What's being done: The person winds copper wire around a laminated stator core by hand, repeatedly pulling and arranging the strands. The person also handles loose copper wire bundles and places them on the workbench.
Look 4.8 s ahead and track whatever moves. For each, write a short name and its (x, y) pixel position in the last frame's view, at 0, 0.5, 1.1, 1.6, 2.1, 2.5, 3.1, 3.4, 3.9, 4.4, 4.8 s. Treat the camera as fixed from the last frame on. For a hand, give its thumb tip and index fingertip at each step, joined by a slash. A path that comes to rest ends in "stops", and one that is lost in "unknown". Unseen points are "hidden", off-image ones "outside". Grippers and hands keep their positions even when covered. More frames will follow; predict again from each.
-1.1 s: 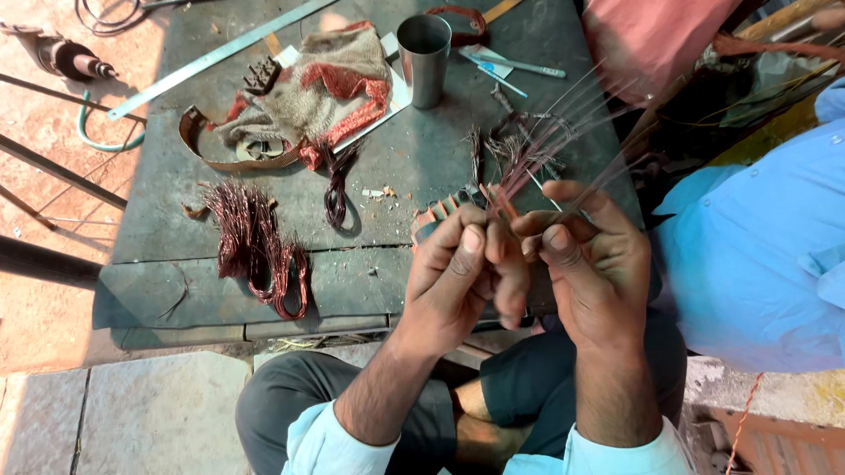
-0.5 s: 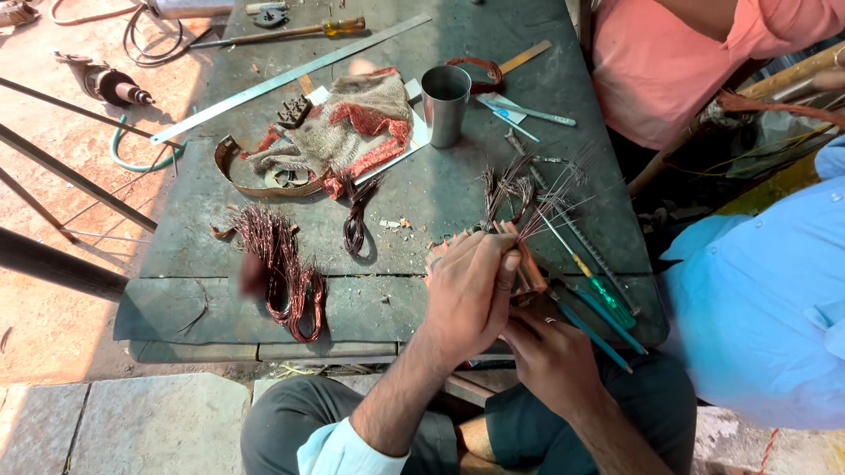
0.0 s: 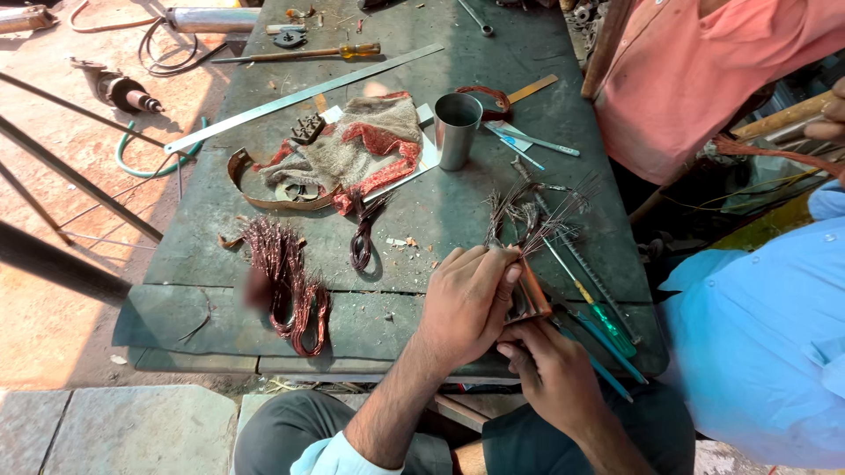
orange finned motor stator: (512, 293) (514, 288) (513, 291) (511, 289) (514, 292) (509, 290) (502, 286) (504, 281) (504, 281) (504, 281) (476, 289)
bunch of thin copper wire strands: (528, 244) (525, 236) (525, 239) (516, 242) (515, 243) (508, 241) (488, 225) (493, 224) (503, 248) (397, 228) (403, 208)
left hand: (512, 269)/(515, 256) (507, 262)/(508, 256) (507, 266)/(504, 260) (522, 274)/(493, 279) (522, 272)/(498, 281) (529, 289)/(495, 278) (516, 272)/(488, 258) (492, 255)/(478, 253) (488, 268)/(524, 265) (395, 246)/(416, 252) (410, 229)/(414, 225)
right hand: (502, 350)/(504, 340) (495, 350)/(495, 339) (498, 342)/(490, 330) (474, 351)/(478, 328) (484, 350)/(495, 344) (490, 370)/(498, 356) (503, 387)/(510, 387) (669, 447)/(660, 431) (520, 316)/(515, 291) (517, 343)/(530, 325) (477, 356)/(481, 336)

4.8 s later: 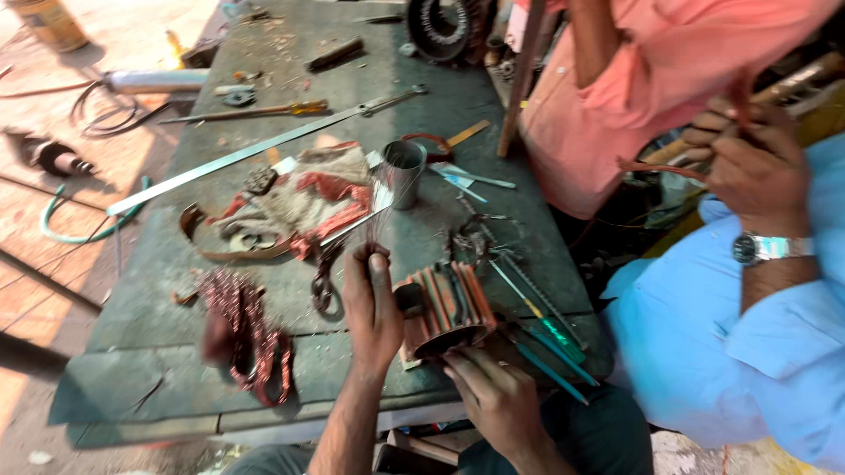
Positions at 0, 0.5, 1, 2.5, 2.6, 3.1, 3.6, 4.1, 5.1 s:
orange finned motor stator: (444, 310) (454, 304) (460, 303) (459, 305) stops
bunch of thin copper wire strands: (372, 237) (401, 242) (418, 247) (423, 251) (422, 251) (421, 250) (421, 250) (422, 252) (427, 254)
left hand: (380, 256)/(383, 253) (462, 285)/(415, 257) (484, 306)/(430, 262) (487, 311)/(434, 266) stops
right hand: (449, 374)/(451, 354) (451, 369)/(457, 354) (463, 370)/(461, 355) (463, 372)/(462, 360) (463, 372)/(464, 363) (466, 373)/(467, 360) (468, 363)/(467, 347) (461, 375)/(463, 365) (464, 374)/(463, 365)

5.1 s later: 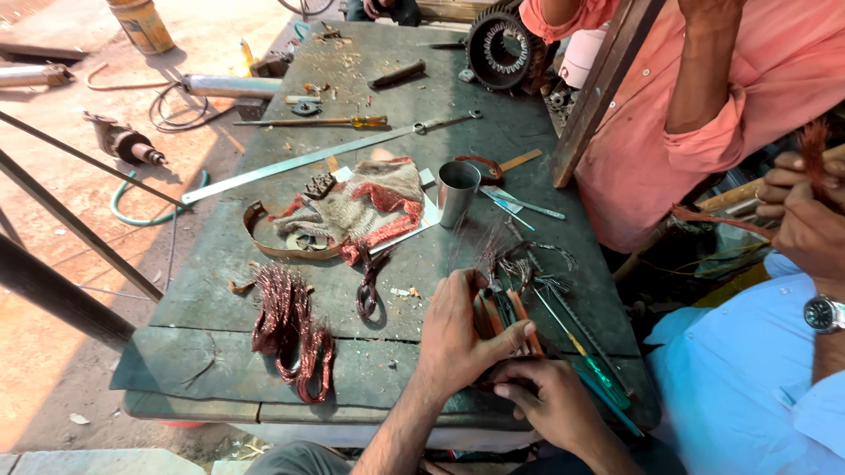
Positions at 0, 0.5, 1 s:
left hand: (530, 329)/(481, 283) (524, 326)/(476, 279) (542, 314)/(488, 263)
right hand: (497, 390)/(496, 380) (494, 386)/(493, 374) (510, 372)/(494, 354)

